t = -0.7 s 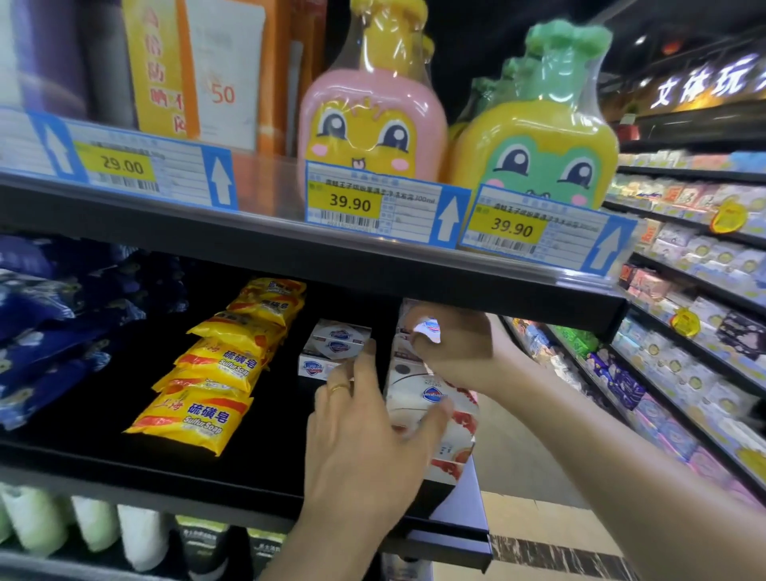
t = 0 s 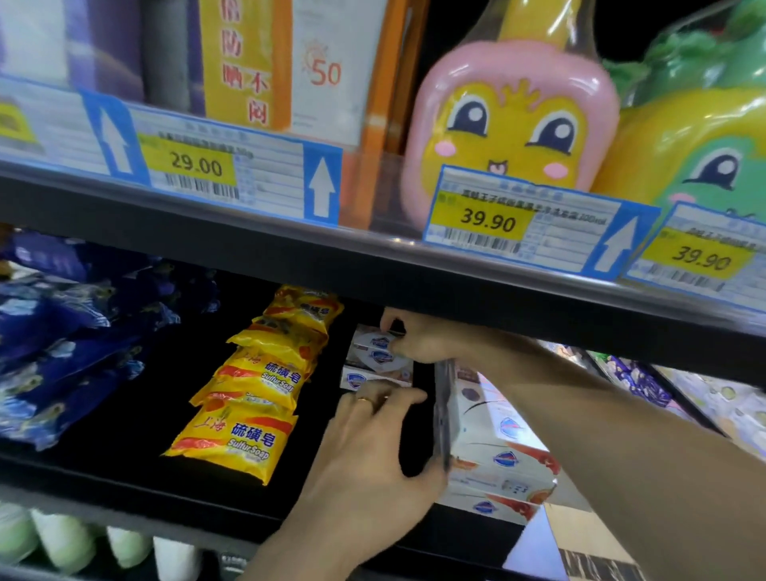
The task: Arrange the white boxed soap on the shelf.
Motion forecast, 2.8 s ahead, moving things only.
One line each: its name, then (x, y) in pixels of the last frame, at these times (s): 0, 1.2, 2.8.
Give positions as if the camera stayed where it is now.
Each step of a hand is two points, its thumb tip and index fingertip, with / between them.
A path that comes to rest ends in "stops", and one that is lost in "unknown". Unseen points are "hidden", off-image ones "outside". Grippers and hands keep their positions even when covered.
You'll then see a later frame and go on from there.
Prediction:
white boxed soap: (377, 362) (375, 395) (532, 390)
white boxed soap: hidden (358, 326) (500, 336)
left hand: (445, 460)/(425, 382) (407, 404)/(366, 365) (543, 377)/(503, 326)
right hand: (400, 341)/(392, 333) (371, 331)/(363, 316) (511, 315)/(518, 324)

